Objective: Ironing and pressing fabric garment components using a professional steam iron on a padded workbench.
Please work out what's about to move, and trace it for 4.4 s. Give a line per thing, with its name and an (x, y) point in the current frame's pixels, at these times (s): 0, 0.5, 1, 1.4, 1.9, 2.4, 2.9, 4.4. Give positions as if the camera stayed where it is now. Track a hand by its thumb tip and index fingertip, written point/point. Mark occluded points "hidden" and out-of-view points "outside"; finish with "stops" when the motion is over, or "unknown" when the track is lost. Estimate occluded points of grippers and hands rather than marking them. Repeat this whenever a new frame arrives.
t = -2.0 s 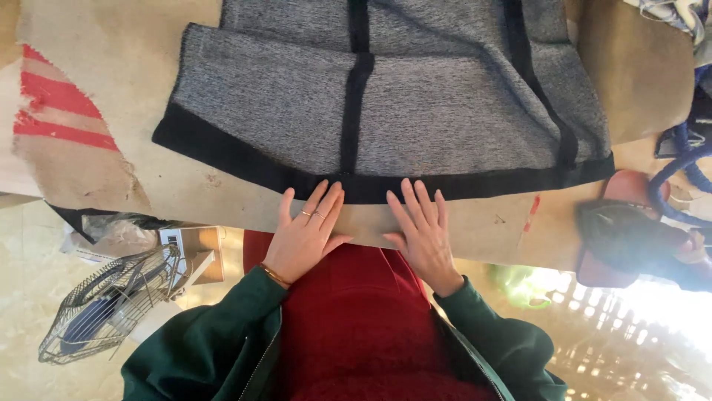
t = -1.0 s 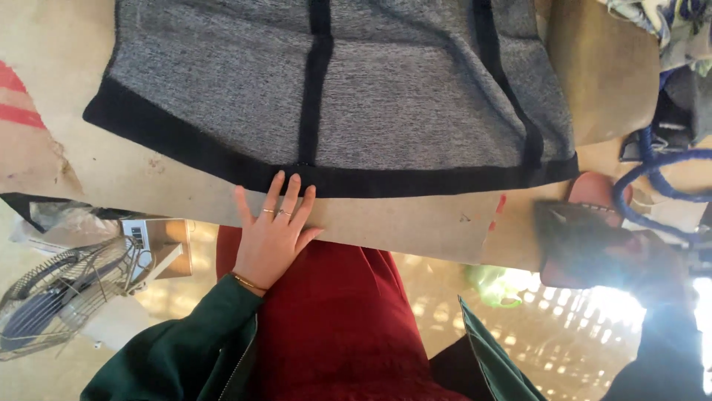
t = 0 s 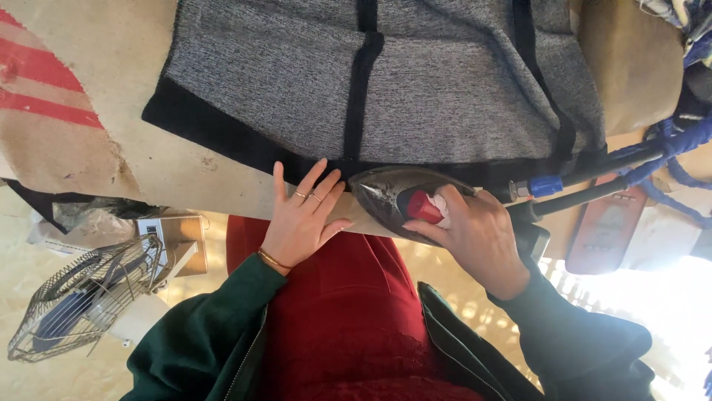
steam iron with red handle: (428, 206) (422, 202) (407, 207) (421, 211) (394, 208) (422, 204) (422, 206) (638, 226)
left hand: (356, 220)/(344, 187) (335, 221)/(329, 183) (238, 169)/(209, 151) (321, 221)/(322, 184) (276, 201)/(262, 148) (202, 152)/(157, 113) (284, 190)/(274, 163) (372, 214)/(358, 169)
right hand: (412, 226)/(439, 205) (406, 219)/(431, 197) (393, 235)/(418, 210) (406, 240)/(434, 213) (378, 237)/(403, 206) (406, 221)/(443, 202) (406, 227)/(434, 203) outside/(691, 162)

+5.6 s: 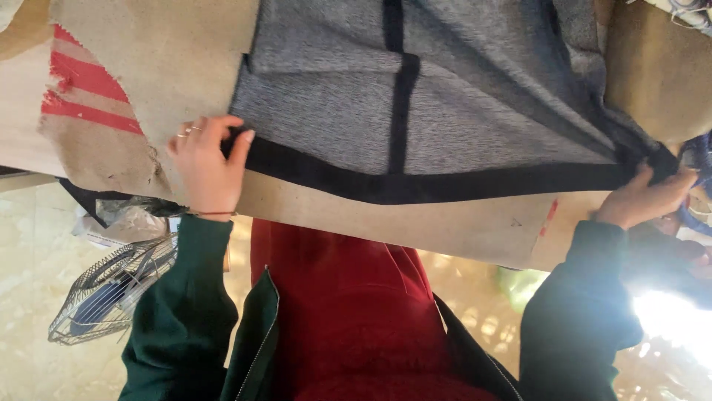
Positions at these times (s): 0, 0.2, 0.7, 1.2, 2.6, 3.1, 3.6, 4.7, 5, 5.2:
gray knit garment with black trim: (428, 95) (439, 94) (443, 95) (430, 108) stops
steam iron with red handle: (662, 258) (662, 258) (662, 258) (662, 258) (662, 258) (654, 260) (648, 262) (406, 232) (385, 231) (368, 229)
left hand: (247, 131)/(240, 125) (255, 147)/(244, 145) (268, 149)/(228, 139) (295, 198)/(264, 167) (310, 167)/(261, 167) (313, 171)/(259, 169) (315, 175)/(256, 172) (294, 171)/(249, 171) (270, 157)/(247, 161) (249, 162)/(248, 162)
right hand: (642, 171)/(668, 165) (641, 163)/(690, 152) (376, 218)/(379, 184) (318, 244)/(307, 204) (373, 237)/(364, 197) unknown

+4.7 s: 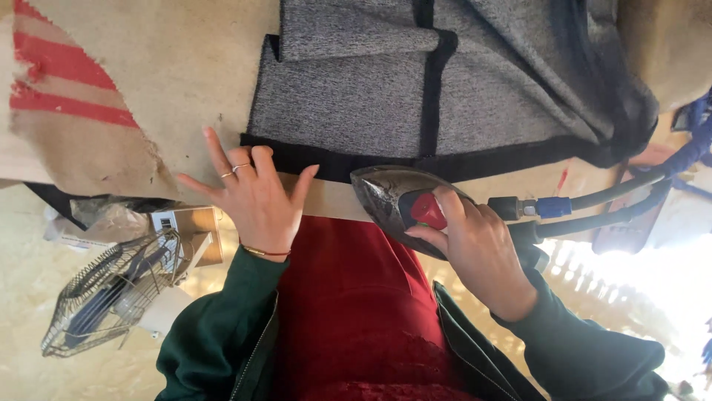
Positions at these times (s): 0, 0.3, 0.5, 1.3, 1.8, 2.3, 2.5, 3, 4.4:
steam iron with red handle: (428, 214) (407, 214) (391, 214) (365, 207) (334, 200) (297, 189) (327, 196) (425, 227) (383, 190)
left hand: (317, 160)/(265, 163) (288, 146)/(263, 152) (264, 152)/(264, 153) (258, 144)/(238, 127) (244, 133)/(229, 111) (194, 102)/(203, 93) (194, 100)/(204, 92) (209, 112)/(207, 97) (188, 141)/(184, 130)
right hand: (410, 233)/(440, 202) (387, 238)/(417, 202) (368, 241)/(400, 201) (338, 232)/(361, 186) (302, 228)/(328, 182) (263, 224)/(288, 176) (296, 228)/(322, 182) (410, 244)/(435, 204) (358, 207)/(392, 173)

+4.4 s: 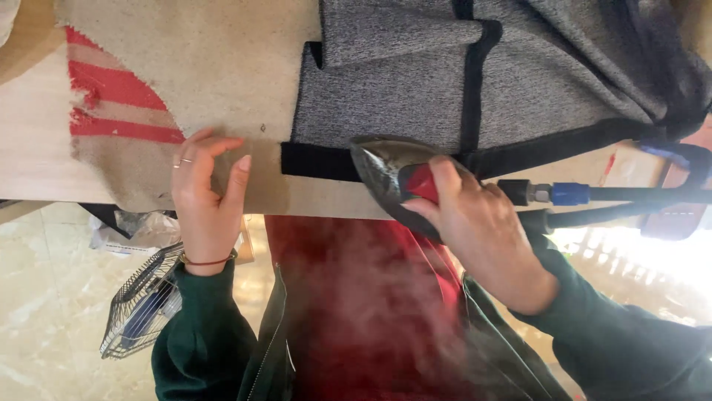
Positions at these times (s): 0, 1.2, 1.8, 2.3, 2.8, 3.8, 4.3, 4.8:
gray knit garment with black trim: (489, 78) (489, 78) (489, 78) (489, 78) (489, 78) (403, 45) (433, 47) (433, 47)
steam iron with red handle: (428, 189) (486, 178) (568, 210) (669, 204) outside outside stops
left hand: (244, 156)/(239, 145) (413, 203)/(413, 195) (449, 205)/(446, 166) (464, 208)/(460, 166) (408, 204)/(386, 186) (130, 179)/(118, 188) (155, 152)/(123, 146) (425, 180)/(424, 139)
right hand: (407, 209)/(444, 174) (481, 212)/(517, 168) (588, 233)/(604, 210) outside outside (613, 163)/(593, 160) (589, 172)/(601, 148) (504, 199)/(505, 152)

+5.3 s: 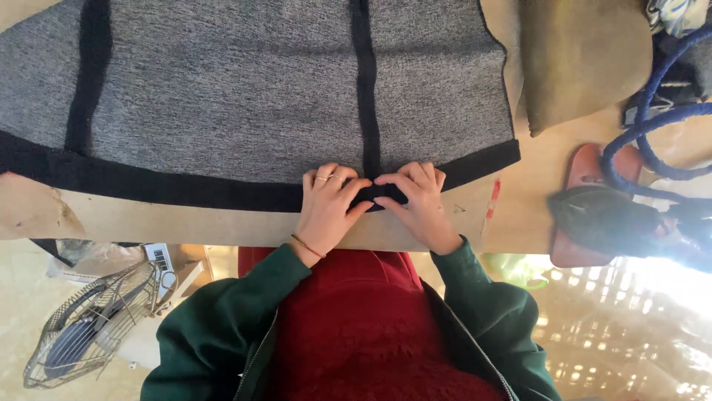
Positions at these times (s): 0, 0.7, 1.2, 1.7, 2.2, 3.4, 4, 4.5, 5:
gray knit garment with black trim: (261, 95) (261, 95) (261, 95) (261, 95) (275, 63) (273, 63) (268, 39) stops
black garment piece with gray lining: hidden hidden hidden outside outside outside outside outside (591, 169)
left hand: (372, 204)/(367, 184) (389, 215)/(404, 177) (367, 226)/(372, 185) (232, 216)/(202, 196) (135, 176)/(139, 190) (51, 177)/(76, 152) (122, 211)/(120, 201) (145, 220)/(139, 212) (158, 210)/(104, 214)
right hand: (375, 201)/(378, 181) (416, 205)/(431, 165) (495, 181)/(520, 152) (488, 193)/(494, 179) (468, 176)/(459, 185) (511, 171)/(528, 160) outside outside outside

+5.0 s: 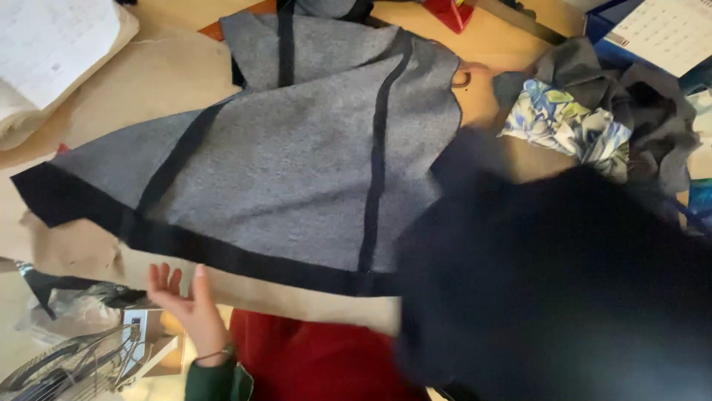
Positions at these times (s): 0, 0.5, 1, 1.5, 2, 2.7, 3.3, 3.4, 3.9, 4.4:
black garment piece with gray lining: (540, 278) (353, 275) (304, 275) (311, 274) (301, 274) (296, 269) (303, 282) (299, 303) outside outside
left hand: (198, 270)/(153, 267) (265, 291)/(264, 278) (159, 259)/(113, 252) (321, 221)/(315, 223) (274, 227)/(285, 228) (298, 253)/(267, 192) (310, 323)/(313, 252) (297, 370)/(320, 255) outside outside
right hand: (681, 304)/(644, 310) (345, 316)/(349, 268) (410, 277)/(409, 277) (438, 247)/(440, 248) (442, 249)/(441, 250) (400, 283)/(415, 272) (382, 305)/(383, 292) (371, 316)/(369, 310) (371, 304)/(367, 266) (360, 297)/(368, 272)

